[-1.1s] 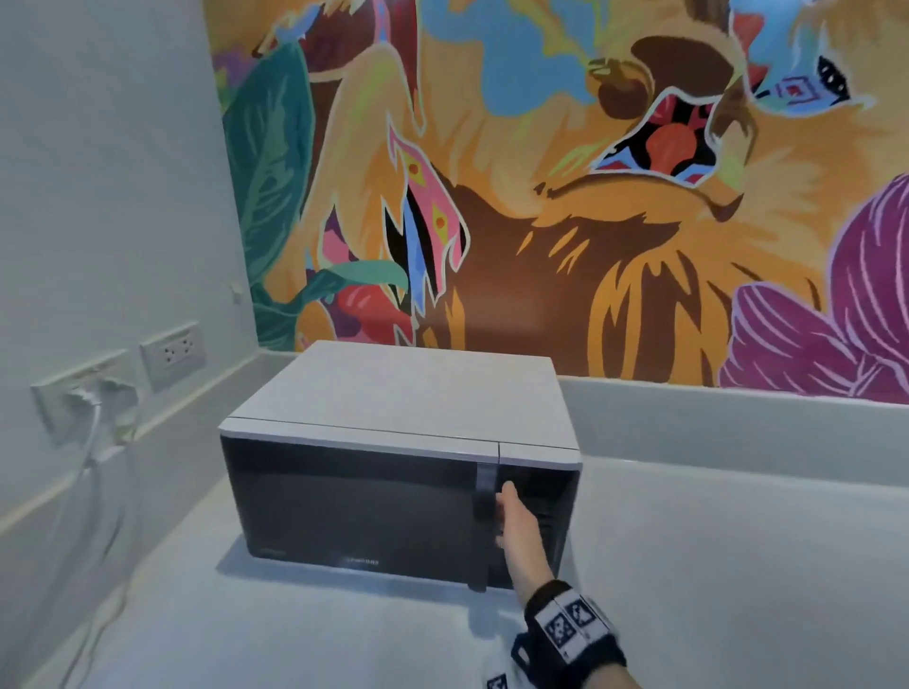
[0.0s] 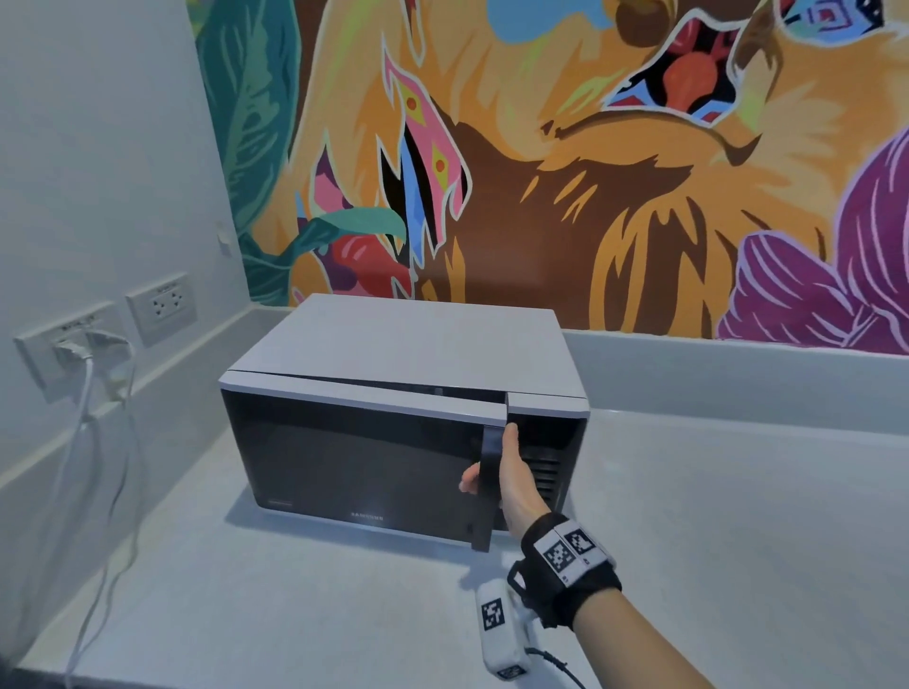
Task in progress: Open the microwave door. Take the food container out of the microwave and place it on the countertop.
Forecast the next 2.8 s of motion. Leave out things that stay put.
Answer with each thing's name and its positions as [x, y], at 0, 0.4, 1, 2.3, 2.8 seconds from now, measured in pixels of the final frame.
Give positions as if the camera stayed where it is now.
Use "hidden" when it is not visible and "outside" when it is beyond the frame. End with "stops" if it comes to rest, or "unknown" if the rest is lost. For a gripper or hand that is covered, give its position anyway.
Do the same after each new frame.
black microwave door: hidden hidden [293, 508] [154, 527] [154, 527]
lidded translucent food container: hidden hidden [419, 451] [393, 434] [432, 505]

